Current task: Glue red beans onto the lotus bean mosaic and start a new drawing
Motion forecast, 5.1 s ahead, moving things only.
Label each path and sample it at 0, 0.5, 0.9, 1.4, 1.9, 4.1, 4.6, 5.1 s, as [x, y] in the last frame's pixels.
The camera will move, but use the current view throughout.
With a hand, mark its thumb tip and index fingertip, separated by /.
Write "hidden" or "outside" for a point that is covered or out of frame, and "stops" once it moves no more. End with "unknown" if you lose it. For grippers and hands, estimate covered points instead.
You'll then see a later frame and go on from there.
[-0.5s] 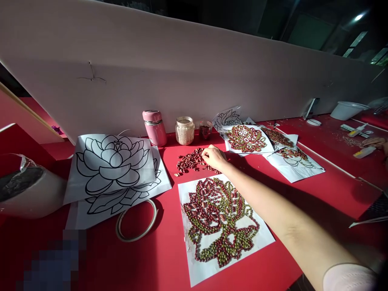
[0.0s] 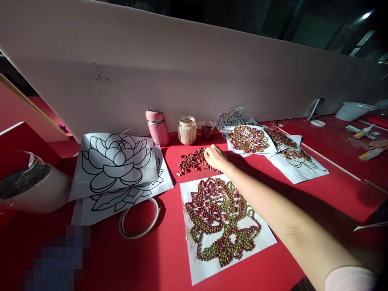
red bean: hidden [249, 186] [262, 229] [258, 229] [256, 227] hidden hidden hidden
right hand: [207, 154]/[207, 157] [251, 188]/[251, 191] [267, 233]/[265, 235] [264, 232]/[262, 233] [261, 228]/[259, 221] [210, 156]/[209, 159] [207, 157]/[209, 158] [218, 152]/[218, 155]

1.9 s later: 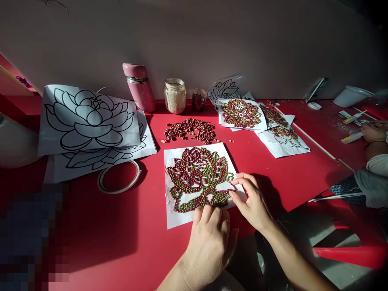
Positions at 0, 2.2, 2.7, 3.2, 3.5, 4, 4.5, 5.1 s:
red bean: hidden hidden hidden hidden [224, 155] [232, 192] [231, 189] [229, 185]
right hand: [234, 191]/[234, 185] [197, 128]/[195, 130] [193, 128]/[196, 129] [205, 121]/[204, 126] [229, 158]/[229, 162] [235, 195]/[234, 197] [236, 191]/[233, 191] [230, 191]/[228, 182]

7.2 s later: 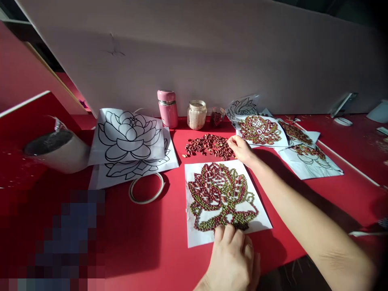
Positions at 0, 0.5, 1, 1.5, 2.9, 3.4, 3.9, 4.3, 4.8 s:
red bean: [228, 141] [257, 211] [251, 216] [250, 216] hidden hidden hidden hidden hidden
right hand: [229, 142]/[229, 145] [261, 213]/[259, 215] [256, 218]/[254, 221] [255, 219]/[253, 221] [269, 201]/[262, 185] [262, 202]/[254, 187] [262, 204]/[253, 189] [263, 205]/[255, 190] [265, 195]/[259, 181]

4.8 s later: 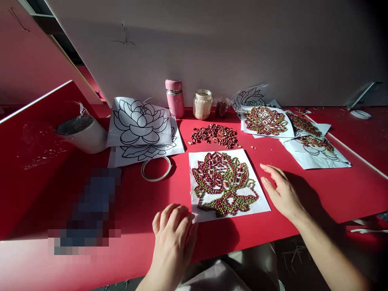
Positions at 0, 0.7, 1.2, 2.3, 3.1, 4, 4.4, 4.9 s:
red bean: hidden hidden hidden hidden hidden [210, 135] [205, 164] [202, 199]
left hand: [193, 222]/[197, 218] [200, 227]/[204, 217] stops
right hand: [264, 178]/[259, 166] [218, 146]/[214, 144] [216, 142]/[213, 137] [214, 140]/[211, 136] [210, 137]/[209, 138] [212, 135]/[212, 136] [208, 161]/[209, 165] [205, 199]/[206, 203]

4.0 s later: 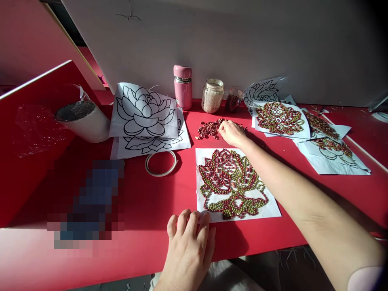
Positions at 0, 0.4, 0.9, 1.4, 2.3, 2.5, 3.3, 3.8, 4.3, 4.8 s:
red bean: [219, 130] [214, 162] [210, 200] [206, 204] [205, 203] [204, 203] hidden hidden hidden hidden
red bean: hidden hidden hidden hidden hidden hidden hidden [216, 138] [208, 194] [205, 203]
right hand: [221, 130]/[220, 132] [218, 159]/[219, 164] [213, 199]/[214, 204] [209, 202]/[210, 206] [209, 201]/[210, 206] [208, 202]/[210, 206] [228, 137]/[226, 136] [219, 137]/[218, 140] [212, 193]/[211, 197] [209, 202]/[208, 204]

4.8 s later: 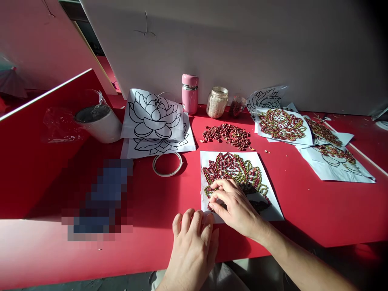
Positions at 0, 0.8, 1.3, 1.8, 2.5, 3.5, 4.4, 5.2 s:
red bean: hidden hidden hidden [225, 142] [218, 183] [211, 197] hidden hidden
right hand: [214, 202]/[213, 204] [214, 199]/[213, 196] [230, 150]/[226, 148] [227, 141]/[227, 143] [222, 181]/[221, 184] [215, 197]/[215, 196] [224, 135]/[221, 136] [228, 133]/[227, 135]

